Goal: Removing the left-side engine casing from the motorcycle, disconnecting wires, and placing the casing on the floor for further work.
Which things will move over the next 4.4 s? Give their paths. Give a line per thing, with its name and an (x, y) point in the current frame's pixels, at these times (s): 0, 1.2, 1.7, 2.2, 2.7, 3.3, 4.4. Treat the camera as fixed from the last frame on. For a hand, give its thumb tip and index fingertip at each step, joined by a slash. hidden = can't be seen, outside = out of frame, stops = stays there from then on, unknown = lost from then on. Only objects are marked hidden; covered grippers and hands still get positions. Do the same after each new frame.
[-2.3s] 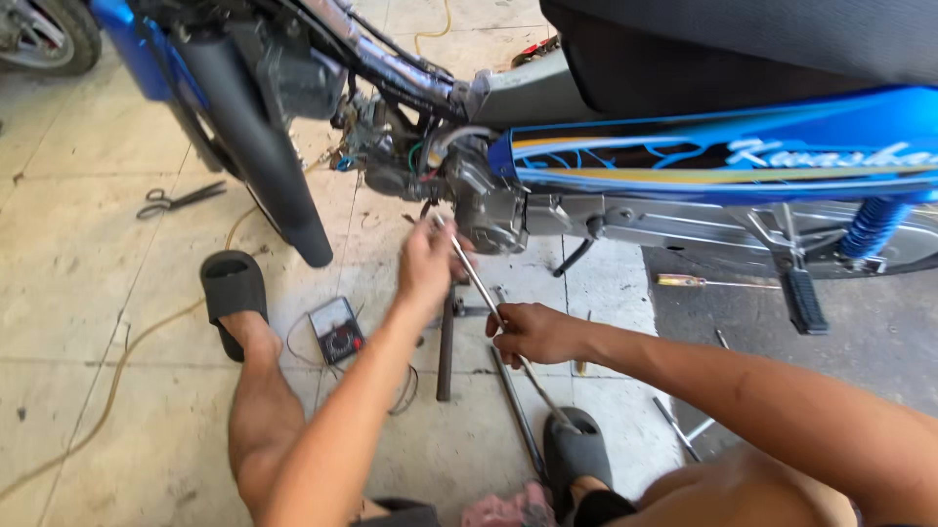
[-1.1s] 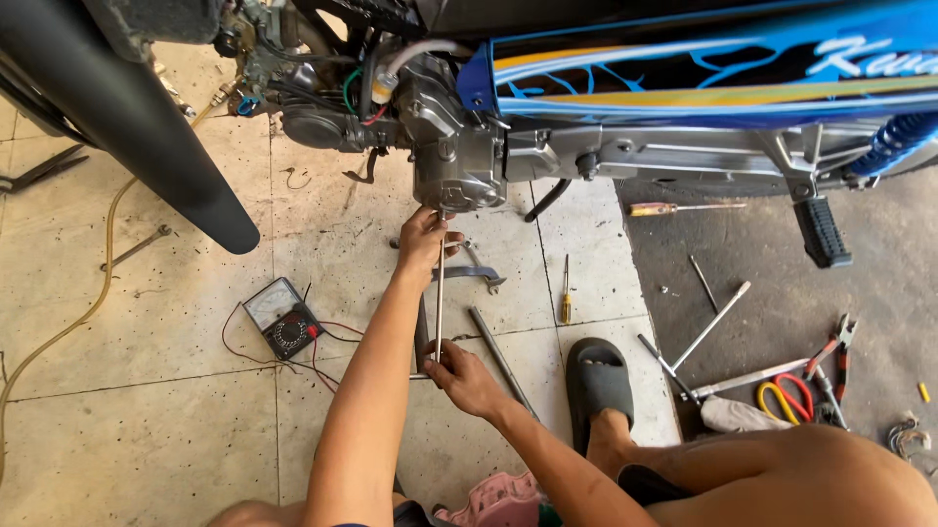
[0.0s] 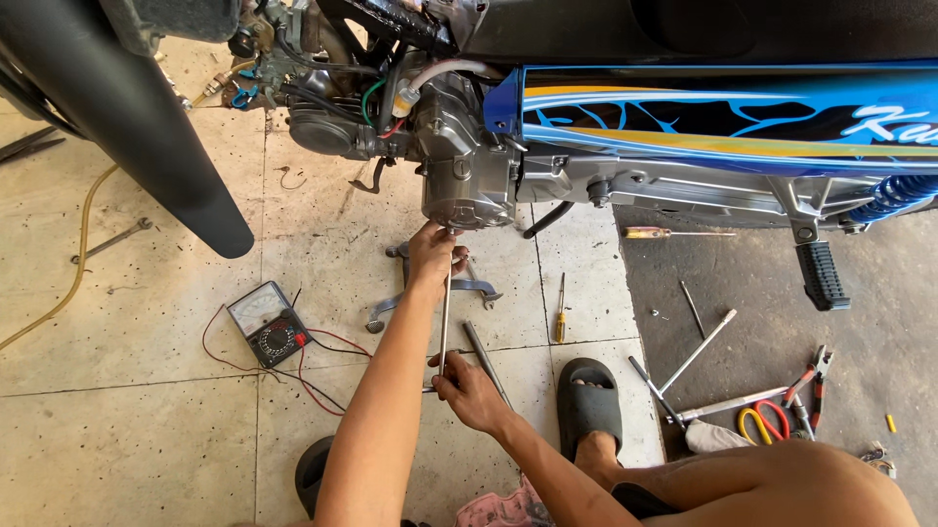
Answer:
left hand: (456, 243)/(460, 232) (453, 221)/(463, 209) (453, 230)/(459, 216) (460, 234)/(454, 212) (458, 232)/(453, 213) (463, 229)/(453, 210) (451, 217)/(453, 212)
right hand: (437, 385)/(433, 375) (439, 388)/(458, 403) (426, 375)/(442, 395) (433, 379)/(443, 390) (435, 356)/(433, 351) (417, 351)/(431, 346) (425, 346)/(434, 339)

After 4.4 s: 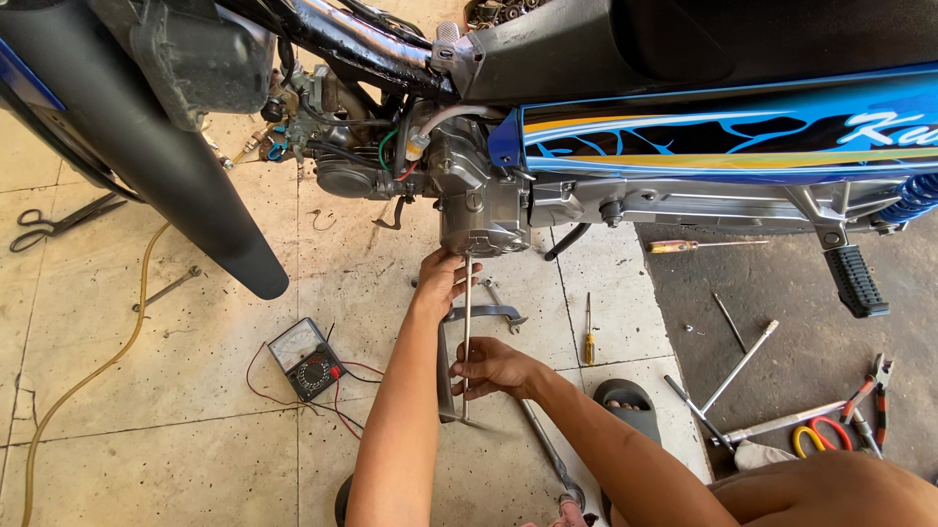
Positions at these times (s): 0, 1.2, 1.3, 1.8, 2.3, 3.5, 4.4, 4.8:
T-handle socket wrench: (467, 340) (491, 403) stops
long casing bolt: hidden (469, 271) (464, 271) (389, 324) (363, 324) stops
left hand: (467, 249)/(469, 243) (479, 270)/(483, 278) (478, 281)/(478, 289) (404, 341)/(393, 343) (378, 260)/(375, 258) (367, 347)/(364, 346) (356, 368)/(357, 368) (432, 219)/(436, 235)
right hand: (449, 376)/(459, 369) (494, 378)/(501, 373) (523, 308)/(524, 309) (529, 205)/(531, 224) (524, 221)/(525, 228) (418, 277)/(419, 282) (388, 395)/(405, 401) (514, 254)/(526, 240)

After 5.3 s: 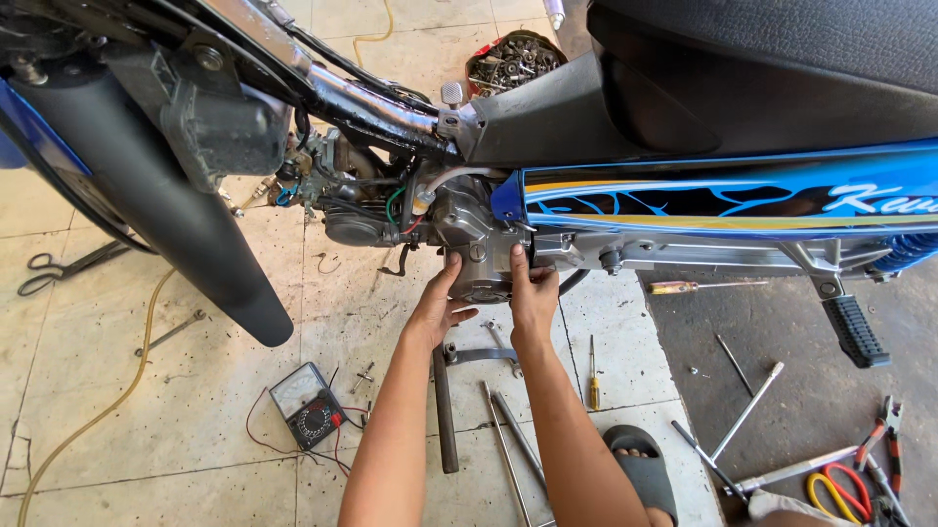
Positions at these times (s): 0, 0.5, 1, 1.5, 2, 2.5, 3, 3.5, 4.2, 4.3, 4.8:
small yellow-handled screwdriver: (594, 378) (594, 378) (594, 378) (594, 378) (594, 378) (594, 378) (594, 378) (594, 378) (593, 379) (589, 381) (563, 361)
left hand: (460, 257)/(467, 269) (464, 245)/(480, 263) (464, 246)/(478, 263) (467, 243)/(480, 264) (467, 250)/(476, 271) (468, 251)/(475, 273) (467, 247)/(474, 269) (462, 254)/(439, 237) (487, 234)/(434, 219) (490, 230)/(431, 216) (485, 220)/(431, 218)
right hand: (520, 256)/(528, 281) (512, 258)/(524, 286) (513, 261)/(524, 284) (503, 249)/(526, 279) (504, 254)/(525, 279) (507, 259)/(527, 280) (506, 258)/(527, 280) (495, 446)/(499, 446) (579, 400)/(588, 388) (577, 403)/(583, 396) (562, 387)/(568, 363)

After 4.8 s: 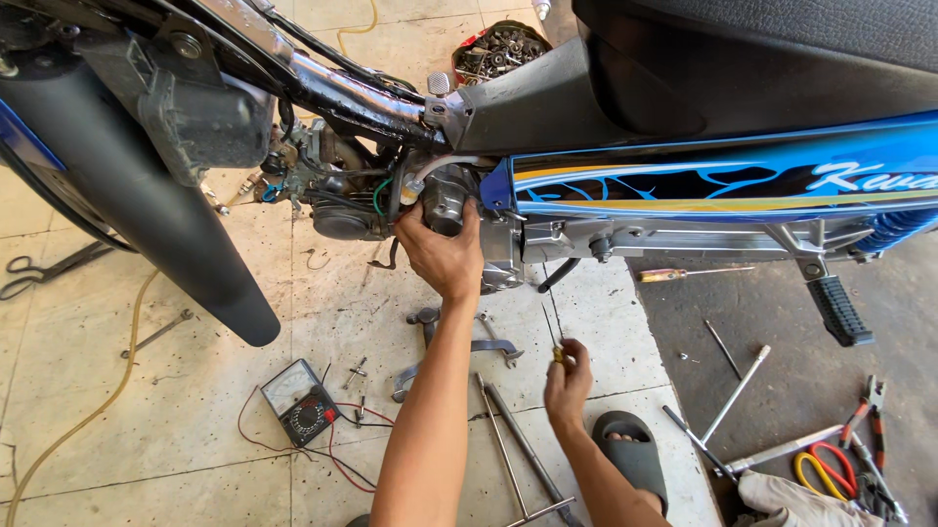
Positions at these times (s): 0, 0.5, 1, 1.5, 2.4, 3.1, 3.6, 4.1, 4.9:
small yellow-handled screwdriver: (555, 346) (454, 261) hidden hidden (542, 407) (561, 414) stops
ball-peen hammer: (428, 334) (428, 334) (428, 334) (428, 334) (428, 334) (455, 377) (517, 371) (507, 203) (490, 196)
left hand: (474, 206)/(419, 206) (439, 221)/(422, 204) (459, 230)/(425, 207) (462, 235)/(423, 207) (453, 225)/(430, 207) (403, 211)/(427, 209) (382, 212)/(409, 202) (400, 209)/(419, 199) (398, 209)/(422, 205)
right hand: (556, 373)/(561, 349) (463, 293)/(459, 274) (457, 253)/(438, 278) (458, 261)/(448, 276) (547, 418)/(556, 421) (469, 426)/(482, 430) (595, 411)/(579, 373) (530, 212)/(518, 184) (505, 212)/(495, 181)

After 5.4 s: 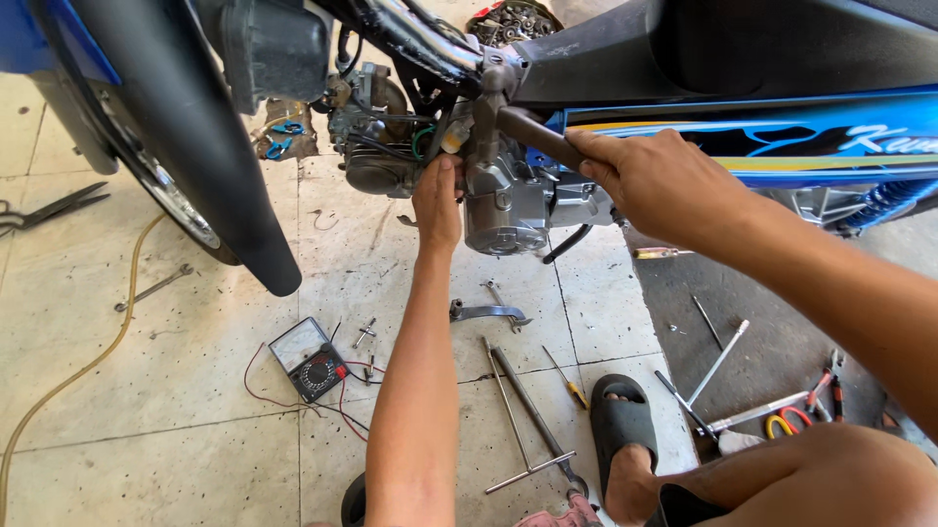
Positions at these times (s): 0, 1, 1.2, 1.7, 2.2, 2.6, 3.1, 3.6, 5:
grey metal engine side casing: (507, 209) (504, 213) (502, 212) (501, 229) (487, 265) (468, 304) (570, 336) (501, 344) (551, 349)
ball-peen hammer: (569, 152) (532, 408) stops
black sleeved stator cable: hidden hidden hidden hidden (505, 210) (494, 234) (584, 237) (474, 270) (539, 236)
left hand: (447, 162)/(461, 163) (490, 194)/(487, 203) (491, 196)/(496, 209) (489, 210)/(496, 224) (466, 248)/(474, 257) (453, 304)/(444, 283) (530, 294)/(480, 269) (525, 140)/(507, 157) (537, 192)/(517, 186)
right hand: (588, 168)/(565, 149) (558, 195)/(548, 230) (540, 195)/(533, 231) (532, 216)/(533, 257) (527, 250)/(531, 290) (512, 297)/(511, 318) (575, 301)/(538, 331) (512, 288)/(474, 326) (523, 306)/(501, 344)

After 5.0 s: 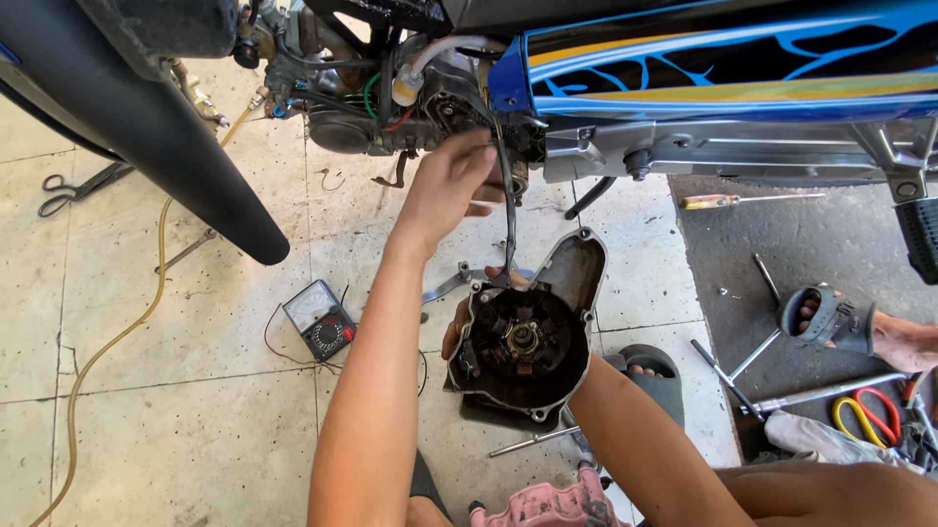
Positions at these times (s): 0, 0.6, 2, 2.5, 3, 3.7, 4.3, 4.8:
grey metal engine side casing: (523, 337) (510, 338) (518, 320) (530, 323) (507, 237) (447, 253) stops
black sleeved stator cable: (510, 205) (499, 186) (501, 176) (500, 166) hidden hidden hidden (616, 100)
left hand: (497, 152)/(487, 142) (501, 255)/(515, 275) (512, 252)/(518, 263) (510, 239)/(515, 252) (411, 194)/(444, 198) (407, 258)/(409, 251) (410, 256)/(416, 246) (402, 245)/(418, 239)
right hand: (502, 283)/(467, 329) (515, 289)/(479, 309) (587, 317)/(549, 311) (583, 322)/(520, 324) (600, 311)/(512, 330) (499, 296)/(457, 291) (536, 340)/(507, 328) (554, 407)/(539, 358)

